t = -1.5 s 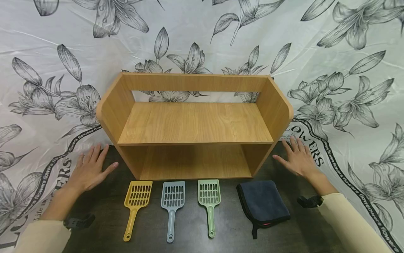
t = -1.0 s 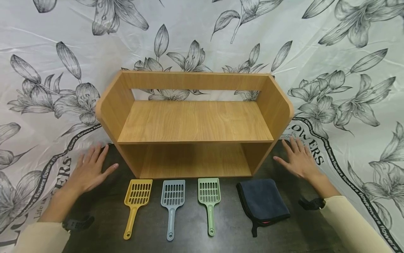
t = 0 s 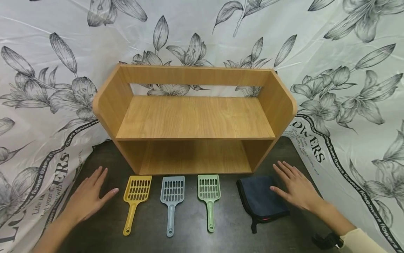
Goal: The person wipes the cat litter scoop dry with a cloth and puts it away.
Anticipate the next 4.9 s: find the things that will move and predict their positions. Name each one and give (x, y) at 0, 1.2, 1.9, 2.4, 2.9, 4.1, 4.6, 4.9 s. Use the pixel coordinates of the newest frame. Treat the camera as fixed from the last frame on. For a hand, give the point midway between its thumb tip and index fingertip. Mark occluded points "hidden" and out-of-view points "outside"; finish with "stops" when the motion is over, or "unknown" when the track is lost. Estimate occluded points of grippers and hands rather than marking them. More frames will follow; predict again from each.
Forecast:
yellow litter scoop: (136, 196) (136, 196) (136, 196) (135, 196) (133, 198) (179, 182) (194, 181) (195, 179)
folded gray and pink cloth: (263, 198) (263, 198) (263, 198) (259, 193) (259, 191) (251, 180) (228, 171) (213, 169)
left hand: (109, 180) (129, 206) (127, 211) (125, 211) (120, 212) (163, 187) (179, 184) (182, 180)
right hand: (272, 178) (252, 211) (252, 210) (255, 205) (260, 198) (254, 176) (231, 169) (214, 170)

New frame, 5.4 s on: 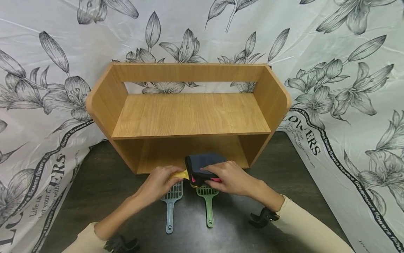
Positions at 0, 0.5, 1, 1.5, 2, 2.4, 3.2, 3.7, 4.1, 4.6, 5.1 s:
yellow litter scoop: (186, 175) (189, 179) (192, 174) (186, 175) (188, 178) (185, 175) (200, 182) (196, 184) (193, 183) (200, 184) (193, 180)
folded gray and pink cloth: (207, 169) (212, 173) (215, 165) (207, 168) (212, 176) (230, 174) (212, 162) (213, 166) (222, 167) (201, 163) (218, 165)
left hand: (180, 176) (179, 177) (176, 175) (180, 176) (179, 180) (172, 177) (184, 183) (181, 184) (178, 184) (184, 183) (177, 180)
right hand: (202, 178) (210, 179) (215, 168) (200, 177) (210, 183) (229, 171) (215, 160) (217, 166) (224, 162) (210, 161) (220, 161)

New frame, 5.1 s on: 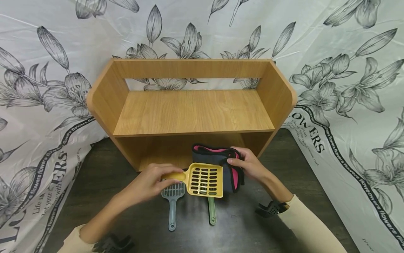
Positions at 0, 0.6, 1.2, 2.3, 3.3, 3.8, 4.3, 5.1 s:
yellow litter scoop: (196, 179) (191, 170) (193, 168) (190, 168) (197, 170) (190, 169) (178, 159) (186, 155)
folded gray and pink cloth: (220, 163) (227, 177) (206, 187) (220, 176) (207, 181) (223, 176) (225, 182) (210, 180)
left hand: (179, 179) (174, 173) (176, 171) (174, 172) (181, 173) (174, 172) (163, 165) (170, 161)
right hand: (223, 160) (224, 159) (208, 156) (222, 153) (213, 153) (226, 154) (226, 168) (211, 178)

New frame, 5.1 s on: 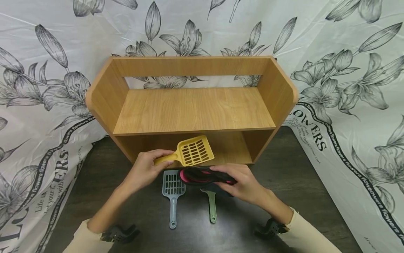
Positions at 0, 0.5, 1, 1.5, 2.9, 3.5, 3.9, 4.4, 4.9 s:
yellow litter scoop: (186, 154) (192, 154) (186, 157) (187, 155) (168, 134) (153, 102) (146, 100) stops
folded gray and pink cloth: (210, 179) (202, 175) (214, 178) (205, 185) (226, 179) (230, 180) stops
left hand: (170, 159) (177, 160) (172, 163) (172, 161) (149, 143) (141, 110) (138, 106) (141, 111) (139, 105)
right hand: (210, 177) (206, 170) (219, 166) (210, 176) (232, 169) (236, 170) (236, 171) stops

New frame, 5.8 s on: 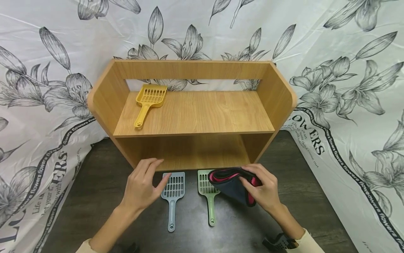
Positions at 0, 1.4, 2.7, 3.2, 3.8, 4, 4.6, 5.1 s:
light blue litter scoop: (172, 193) (172, 193) (175, 189) (177, 187) (193, 180) (196, 181) (206, 186) (208, 182)
folded gray and pink cloth: (234, 183) (232, 185) (232, 183) (230, 181) (231, 168) (231, 167) (218, 167) (212, 165)
left hand: (163, 167) (166, 199) (162, 198) (162, 193) (178, 182) (181, 182) (190, 186) (193, 182)
right hand: (240, 174) (239, 174) (239, 172) (237, 169) (237, 158) (236, 156) (224, 157) (218, 160)

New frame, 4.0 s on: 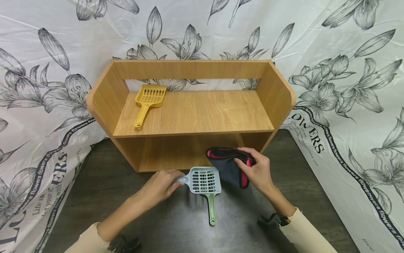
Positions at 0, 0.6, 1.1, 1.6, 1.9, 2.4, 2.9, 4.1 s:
light blue litter scoop: (196, 180) (206, 185) (208, 181) (200, 180) (200, 179) (209, 184) (199, 180) (189, 182)
folded gray and pink cloth: (230, 166) (218, 166) (212, 165) (224, 166) (228, 163) (214, 164) (228, 166) (204, 167)
left hand: (181, 182) (190, 186) (193, 182) (186, 181) (186, 181) (193, 184) (184, 181) (183, 180)
right hand: (235, 155) (224, 157) (217, 160) (228, 160) (232, 156) (220, 160) (233, 160) (199, 179)

